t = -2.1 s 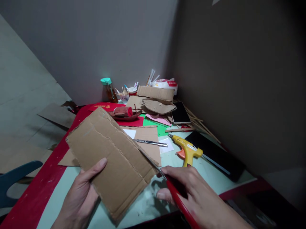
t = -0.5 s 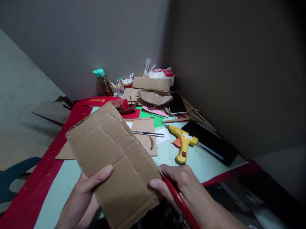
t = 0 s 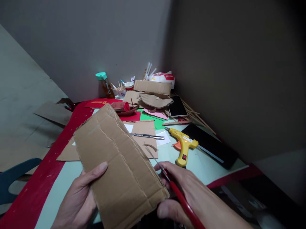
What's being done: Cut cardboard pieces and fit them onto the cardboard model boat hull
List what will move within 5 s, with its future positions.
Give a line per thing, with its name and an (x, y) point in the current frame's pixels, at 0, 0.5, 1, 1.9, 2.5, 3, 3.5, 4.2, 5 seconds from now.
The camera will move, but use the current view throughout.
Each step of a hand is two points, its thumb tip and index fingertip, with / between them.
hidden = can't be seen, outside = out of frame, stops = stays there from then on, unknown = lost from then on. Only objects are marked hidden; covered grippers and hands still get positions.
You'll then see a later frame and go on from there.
cardboard sheet with blue print: (113, 165) (108, 161) (103, 157) (104, 158) (103, 161) (102, 162) (104, 168) (105, 172) (107, 175)
red-handled scissors: (173, 186) (167, 187) (165, 191) (164, 185) (159, 183) (155, 179) (152, 179) (150, 177) (147, 175)
right hand: (155, 205)/(155, 172) (155, 215)/(151, 173) (145, 212)/(149, 180) (151, 182)/(155, 195) (143, 184)/(149, 188) (138, 181)/(148, 189) (131, 189)/(144, 175) (128, 182)/(140, 180) (128, 174)/(141, 184)

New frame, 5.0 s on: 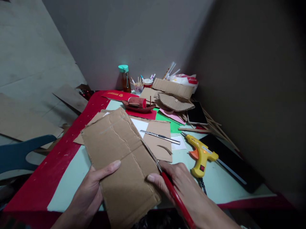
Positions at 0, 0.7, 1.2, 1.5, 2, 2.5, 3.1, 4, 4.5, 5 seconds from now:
cardboard sheet with blue print: (122, 167) (126, 168) (123, 165) (123, 167) (125, 169) (130, 177) (131, 178) (146, 179) (142, 185) (140, 181)
red-handled scissors: (165, 178) (164, 171) (161, 170) (159, 170) (158, 164) (165, 167) (166, 171) (175, 152) (182, 183) (185, 185)
left hand: (123, 160)/(119, 148) (118, 152)/(121, 149) (121, 155)/(116, 148) (120, 155)/(116, 148) (121, 155)/(118, 147) (102, 132)/(107, 127) (127, 142)/(133, 138) (131, 145)/(137, 142) (130, 147)/(135, 142) (129, 149)/(132, 145)
right hand: (147, 172)/(157, 184) (145, 164)/(157, 179) (142, 161)/(150, 171) (139, 161)/(152, 173) (139, 154)/(155, 168) (142, 164)/(162, 175) (145, 173)/(159, 175) (154, 155)/(163, 159) (166, 194)/(174, 186) (174, 205)/(169, 181)

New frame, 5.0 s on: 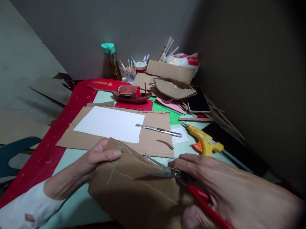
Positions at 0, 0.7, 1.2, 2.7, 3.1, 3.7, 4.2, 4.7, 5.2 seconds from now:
cardboard sheet with blue print: (139, 192) (138, 194) (148, 180) (98, 122) (104, 123) (104, 126) (108, 133) (105, 137) (111, 146)
red-handled scissors: (192, 187) (191, 190) (197, 155) (191, 184) (193, 180) (186, 173) (180, 170) (174, 169) (172, 169)
left hand: (122, 153)/(126, 145) (126, 162)/(129, 155) (114, 124)/(120, 119) (125, 158)/(108, 136) (125, 154)/(111, 138) (128, 154)/(112, 134) (127, 158)/(114, 140) (123, 162)/(111, 143) (103, 156)/(106, 145)
right hand: (181, 214)/(173, 182) (178, 213)/(177, 195) (170, 169)/(166, 158) (171, 202)/(163, 173) (174, 205)/(167, 177) (166, 170)/(179, 186) (160, 170)/(163, 172) (154, 172)/(151, 165) (153, 170)/(165, 179)

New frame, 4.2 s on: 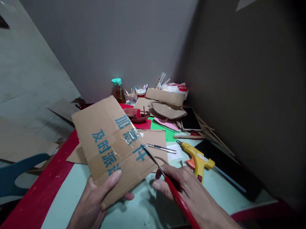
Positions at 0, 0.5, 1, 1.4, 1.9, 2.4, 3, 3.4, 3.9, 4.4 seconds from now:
cardboard sheet with blue print: (112, 149) (109, 152) (113, 162) (107, 165) (107, 171) (109, 173) (114, 177) (113, 179) stops
red-handled scissors: (169, 183) (163, 180) (163, 182) (162, 188) (159, 188) stops
left hand: (126, 170)/(116, 155) (123, 174)/(114, 159) (106, 170)/(109, 161) (112, 175)/(103, 159) (111, 176)/(103, 160) (113, 178)/(106, 160) (116, 180)/(110, 163) (116, 183)/(109, 165) (115, 188)/(107, 166) (116, 190)/(109, 167)
right hand: (151, 181)/(156, 186) (145, 181)/(146, 177) (146, 181)/(158, 193) (146, 196)/(148, 194) (143, 194)/(147, 192) (143, 192)/(146, 191) (139, 196)/(143, 184) (143, 188)/(144, 189) (140, 190)/(141, 185) (135, 193)/(137, 179)

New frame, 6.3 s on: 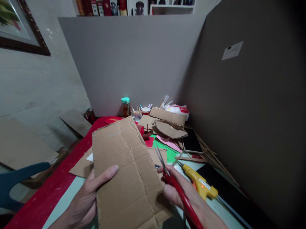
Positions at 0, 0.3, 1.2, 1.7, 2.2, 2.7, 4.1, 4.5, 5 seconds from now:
cardboard sheet with blue print: (128, 177) (126, 176) (124, 176) (124, 178) (130, 183) (128, 183) (129, 184) (130, 185) (130, 187)
red-handled scissors: (173, 183) (166, 190) (163, 189) (161, 187) (165, 189) (166, 197) (163, 190) (162, 186) (161, 187)
left hand: (122, 168)/(118, 160) (121, 167)/(113, 158) (123, 168)/(112, 158) (124, 168)/(109, 157) (128, 174)/(115, 164) (129, 176)/(113, 161) (128, 176)/(113, 162) (128, 176)/(117, 163) (128, 178)/(118, 163)
right hand: (157, 185)/(156, 176) (155, 203)/(154, 191) (149, 186)/(152, 194) (147, 180)/(156, 195) (149, 191)/(149, 175) (150, 200)/(156, 196) (146, 179)/(149, 183) (144, 178)/(153, 186) (142, 175)/(150, 185)

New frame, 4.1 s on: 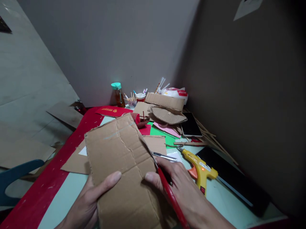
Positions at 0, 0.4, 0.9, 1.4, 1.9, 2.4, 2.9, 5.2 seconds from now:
cardboard sheet with blue print: (127, 176) (128, 177) (128, 179) (132, 182) (129, 178) (130, 188) (128, 193) (154, 175)
red-handled scissors: (164, 181) (162, 177) (161, 178) (166, 168) (166, 184) (167, 197) (170, 199) (211, 173)
left hand: (123, 171)/(108, 155) (123, 171)/(112, 156) (123, 173)/(113, 156) (125, 177)/(117, 158) (120, 174)/(122, 164) (125, 184)/(114, 164) (126, 192)/(115, 168) (143, 171)/(140, 155)
right hand: (144, 172)/(148, 175) (142, 171)/(153, 178) (140, 169)/(149, 176) (146, 157)/(156, 172) (147, 187)/(146, 164) (146, 189)/(154, 199) (144, 192)/(150, 194) (190, 184)/(189, 164)

